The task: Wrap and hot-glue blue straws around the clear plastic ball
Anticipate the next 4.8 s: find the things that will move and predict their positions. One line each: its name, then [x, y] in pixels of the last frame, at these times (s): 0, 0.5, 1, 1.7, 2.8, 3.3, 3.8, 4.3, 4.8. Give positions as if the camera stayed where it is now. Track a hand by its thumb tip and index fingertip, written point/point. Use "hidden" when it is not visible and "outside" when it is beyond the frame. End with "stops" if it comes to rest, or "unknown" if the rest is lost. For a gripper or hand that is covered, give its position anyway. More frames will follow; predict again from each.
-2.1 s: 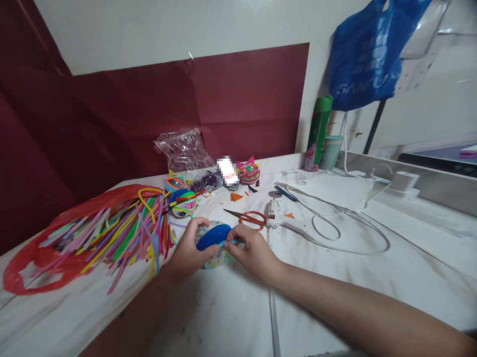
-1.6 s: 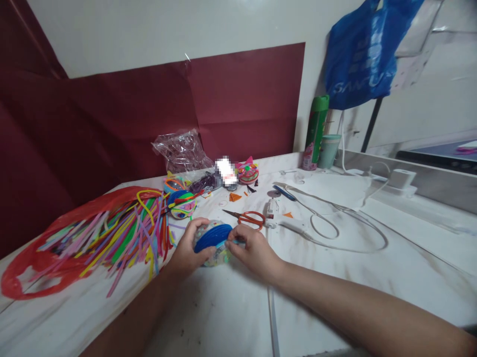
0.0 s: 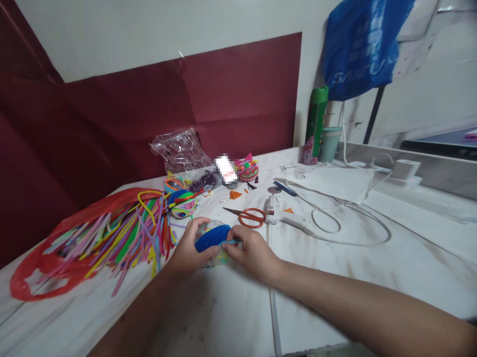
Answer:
clear plastic ball wrapped in blue: [212, 243] [211, 243] [214, 243] [212, 238] [206, 231] [204, 233] [208, 235] stops
light blue straw: [227, 243] [223, 243] [226, 243] [218, 216] [206, 210] [204, 212] [213, 215] stops
white hot glue gun: [277, 212] [277, 212] [277, 212] [277, 212] [273, 212] [266, 204] [247, 232] stops
left hand: [217, 246]/[209, 223] [215, 247]/[207, 222] [219, 245]/[209, 222] [204, 232]/[201, 217] [200, 228]/[195, 214] [196, 231]/[194, 216] [202, 235]/[199, 216] stops
right hand: [227, 247]/[229, 247] [230, 244]/[229, 247] [231, 244]/[229, 246] [234, 230]/[232, 223] [286, 219]/[283, 215] [270, 211]/[262, 218] [252, 242]/[246, 249] [255, 243]/[250, 250] [257, 241]/[252, 251]

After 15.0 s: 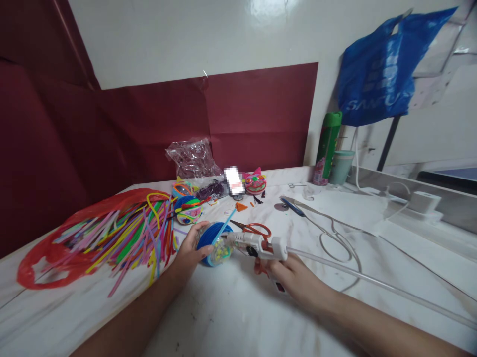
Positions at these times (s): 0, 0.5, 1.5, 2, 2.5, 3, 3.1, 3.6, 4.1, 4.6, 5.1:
white hot glue gun: [259, 246] [257, 247] [257, 247] [257, 247] [257, 247] [256, 247] [256, 248] [257, 247] [261, 243] [276, 234] [278, 235]
right hand: [266, 263]/[259, 274] [264, 263]/[258, 275] [264, 262]/[258, 274] [263, 263]/[257, 275] [265, 264]/[258, 275] [263, 265]/[257, 275] [264, 264]/[258, 275] [264, 264]/[257, 275] [268, 259]/[262, 272] [286, 244]/[282, 242] [257, 238]/[246, 229]

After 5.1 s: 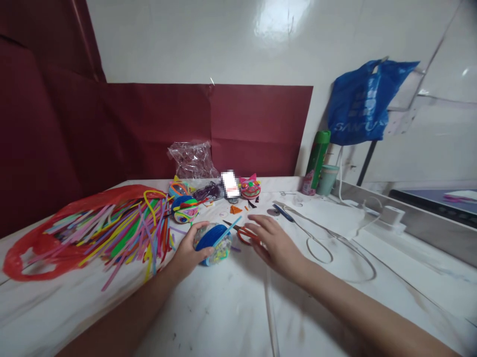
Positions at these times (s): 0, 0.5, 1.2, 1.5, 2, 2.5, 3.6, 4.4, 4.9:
light blue straw: [227, 231] [222, 242] [223, 245] stops
right hand: [254, 237]/[244, 229] [229, 241]/[230, 245] [228, 244]/[230, 247] [228, 247]/[230, 247] [230, 246]/[230, 246] [229, 247]/[230, 248] [229, 250]/[228, 251] stops

